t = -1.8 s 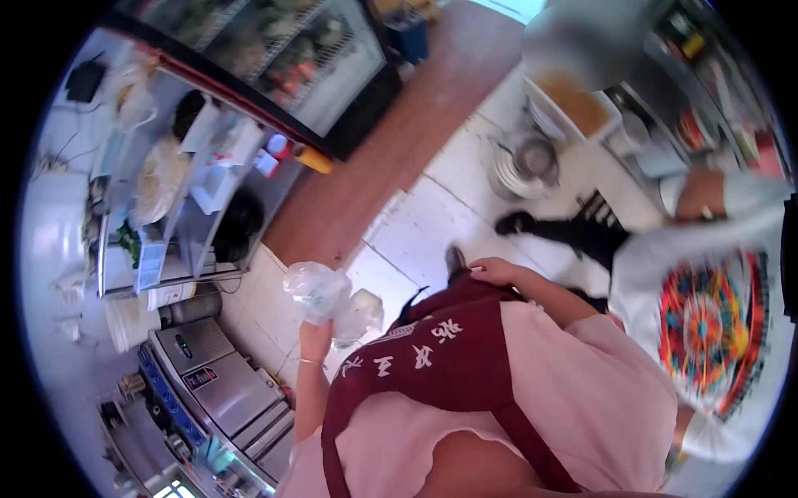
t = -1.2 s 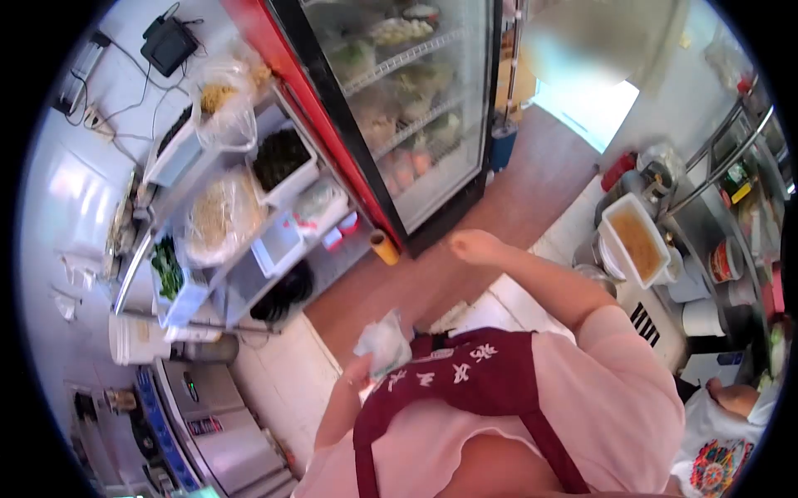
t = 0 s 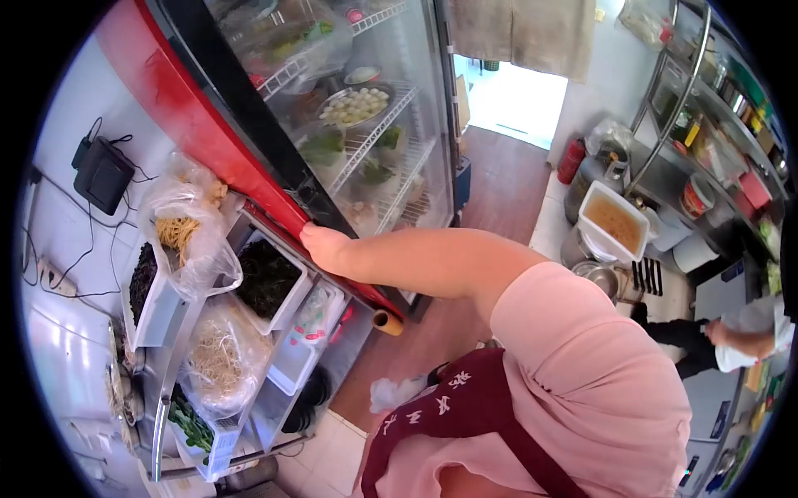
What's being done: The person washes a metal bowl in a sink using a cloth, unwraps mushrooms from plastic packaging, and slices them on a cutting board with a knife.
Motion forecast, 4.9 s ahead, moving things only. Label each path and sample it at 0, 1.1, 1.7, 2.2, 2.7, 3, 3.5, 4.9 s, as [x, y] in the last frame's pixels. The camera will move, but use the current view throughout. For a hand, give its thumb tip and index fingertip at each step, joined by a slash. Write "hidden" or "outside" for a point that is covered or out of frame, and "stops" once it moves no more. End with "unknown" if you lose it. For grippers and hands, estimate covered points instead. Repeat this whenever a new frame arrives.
clear plastic bag of food: [397, 395] [198, 0] [264, 22] [261, 48] [261, 48] [261, 48] [261, 48] hidden
glass refrigerator door: [355, 112] [555, 119] [571, 105] [495, 112] stops
clear plastic bowl of leafy greens: hidden [267, 134] [267, 134] [267, 134] [267, 134] hidden hidden [381, 104]
left hand: [389, 414]/[387, 408] outside [327, 22]/[280, 15] [383, 201]/[386, 171] [322, 245]/[320, 214] [313, 262]/[300, 239] [309, 256]/[299, 250] [358, 192]/[368, 182]
right hand: [328, 256]/[320, 244] [581, 214]/[591, 192] [601, 211]/[591, 185] [538, 289]/[540, 292] [318, 101]/[314, 107] [287, 125]/[288, 128] [279, 136]/[280, 137] [417, 80]/[405, 74]

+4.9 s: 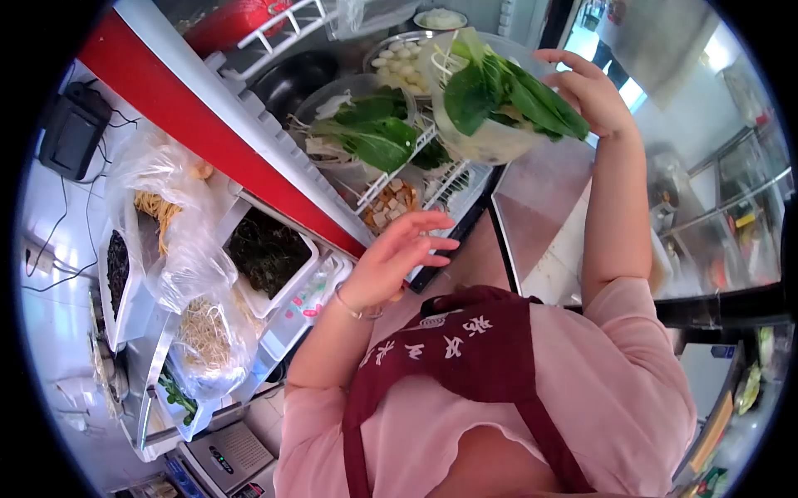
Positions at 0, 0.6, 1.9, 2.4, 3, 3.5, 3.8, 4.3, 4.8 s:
clear plastic bowl of leafy greens: [496, 97] [515, 170] [464, 107] hidden hidden hidden [466, 110] stops
clear plastic bowl of leafy greens: [359, 127] [359, 127] [359, 127] [359, 127] [363, 120] [429, 130] [510, 190] [451, 141] [434, 144]
left hand: [428, 240]/[441, 215] [407, 273]/[422, 275] [371, 291]/[383, 288] [363, 294]/[376, 290] [345, 318]/[360, 312] [359, 310]/[373, 306] [363, 309]/[377, 305] [356, 310]/[369, 306] [350, 316]/[362, 310]
right hand: [555, 77]/[536, 57] [553, 168]/[546, 153] [481, 90]/[487, 82] [481, 83]/[472, 91] [405, 92]/[405, 100] [502, 104]/[501, 114] [555, 164]/[552, 174] [481, 116]/[477, 122] [454, 118]/[457, 127]

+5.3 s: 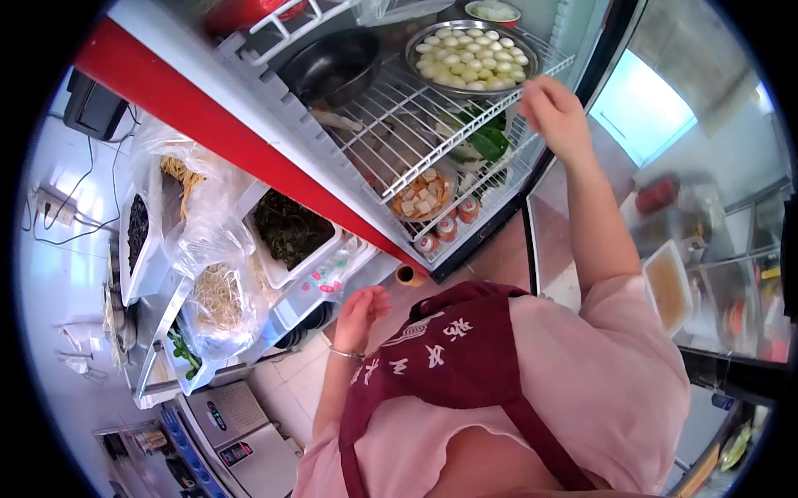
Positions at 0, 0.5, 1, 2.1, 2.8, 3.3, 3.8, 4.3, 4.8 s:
glass refrigerator door: [680, 199] [680, 199] [680, 199] [680, 199] [589, 281] [510, 162] stops
stainless steel bowl: [330, 68] [339, 63] [351, 65] [522, 289] [485, 428] [524, 477] outside outside outside
left hand: [367, 292]/[379, 289] [352, 316]/[364, 311] [342, 327]/[355, 322] [460, 302]/[478, 285] [445, 451]/[449, 431] [494, 478]/[505, 453] outside outside outside
right hand: [516, 89]/[511, 94] [355, 97]/[356, 82] [357, 74]/[356, 55] [592, 397]/[597, 386] [617, 449]/[645, 430] [497, 486]/[499, 481] outside outside outside

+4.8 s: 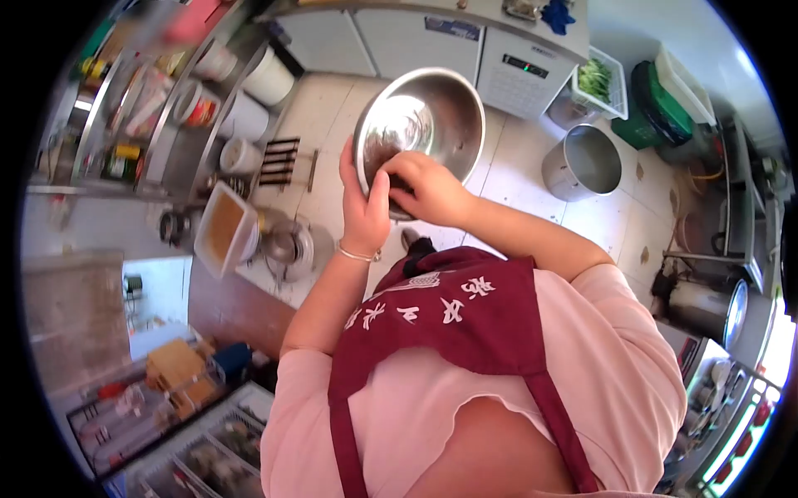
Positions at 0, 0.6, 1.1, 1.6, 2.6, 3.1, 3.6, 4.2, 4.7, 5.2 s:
stainless steel bowl: [419, 139] [398, 41] [426, 14] [446, 22] [708, 182] [738, 191] [758, 178] [760, 156] [768, 209] [764, 226]
blue cloth: [556, 15] [556, 15] [556, 15] [554, 30] [678, 278] [719, 269] [762, 252] [748, 169] [771, 250] [767, 254]
left hand: [379, 178]/[353, 145] [359, 44]/[365, 40] [396, 7]/[403, 16] [419, 11]/[424, 20] [705, 155]/[701, 165] [736, 172]/[733, 179] [757, 161]/[755, 166] [760, 145]/[758, 147] [769, 197]/[766, 201] [765, 215]/[763, 219]
right hand: [396, 192]/[389, 173] [422, 44]/[420, 39] [546, 5]/outside [558, 24]/[567, 20] [700, 276]/[693, 273] [731, 272]/[732, 269] [765, 252]/[769, 249] [755, 172]/[757, 167] [776, 245]/[779, 250] [773, 251]/[774, 253]

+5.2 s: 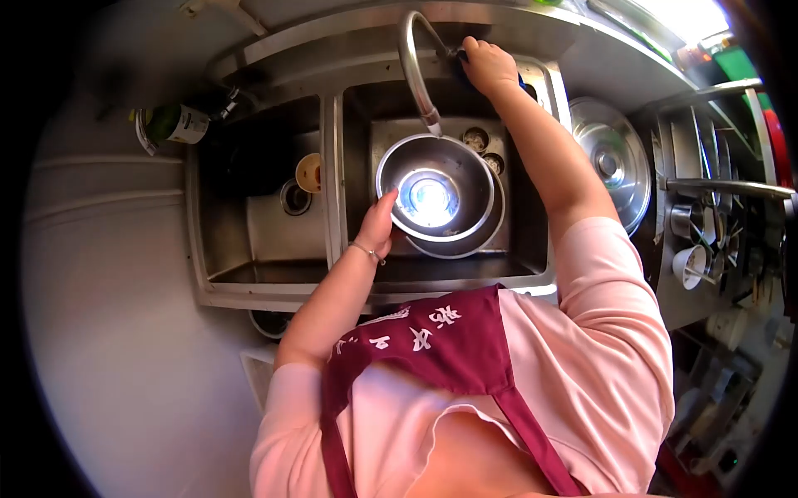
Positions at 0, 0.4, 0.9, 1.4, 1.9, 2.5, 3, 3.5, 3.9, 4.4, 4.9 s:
stainless steel bowl: [434, 188] [444, 182] [440, 178] [435, 183] [433, 160] [464, 166] [428, 175] [377, 174] [423, 169] [420, 167] [411, 177]
blue cloth: [466, 65] [466, 127] [417, 179] [411, 169] [421, 177] [470, 219] [468, 205] [444, 151] [426, 150] [444, 192] [556, 161]
left hand: [393, 190]/[409, 192] [403, 180]/[422, 186] [395, 175]/[413, 183] [393, 174]/[406, 180] [404, 176]/[387, 153] [441, 179]/[454, 145] [398, 192]/[405, 156] [353, 192]/[335, 154] [385, 187]/[370, 149] [391, 191]/[392, 144] [375, 190]/[375, 146]
right hand: [466, 60]/[470, 50] [469, 120]/[483, 104] [415, 209]/[406, 190] [414, 207]/[401, 181] [420, 196]/[423, 178] [476, 215]/[460, 207] [470, 200]/[468, 185] [430, 164]/[444, 139] [404, 172]/[411, 153] [459, 203]/[453, 192] [564, 163]/[572, 150]

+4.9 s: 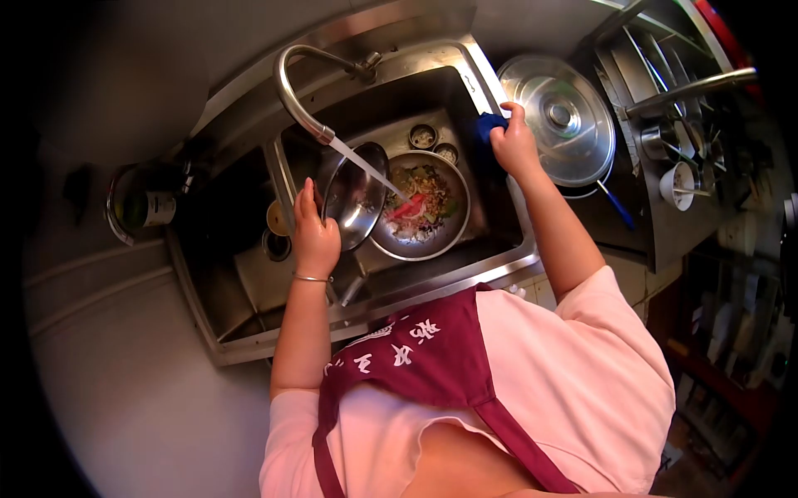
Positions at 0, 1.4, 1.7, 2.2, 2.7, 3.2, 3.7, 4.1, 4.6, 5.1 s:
stainless steel bowl: [352, 195] [362, 202] [346, 211] [345, 214] [331, 228] [310, 240] [256, 244] [248, 277] [288, 274] [217, 348]
blue cloth: [490, 129] [384, 73] [423, 63] [454, 96] [342, 90] [284, 117] [331, 157] [379, 199] [385, 196] [373, 194]
left hand: [324, 218]/[309, 179] [333, 223]/[322, 182] [323, 233]/[311, 192] [322, 237]/[306, 197] [310, 253]/[286, 216] [293, 273]/[267, 241] [241, 287]/[212, 269] [239, 313]/[207, 297] [287, 316]/[253, 300] [229, 374]/[229, 369]
right hand: [498, 128]/[502, 113] [401, 75]/[391, 71] [439, 45]/[425, 39] [462, 100]/[459, 83] [349, 92]/[356, 71] [294, 126]/[281, 108] [311, 204]/[292, 198] [373, 191]/[368, 179] [379, 183]/[379, 166] [381, 178]/[360, 161]

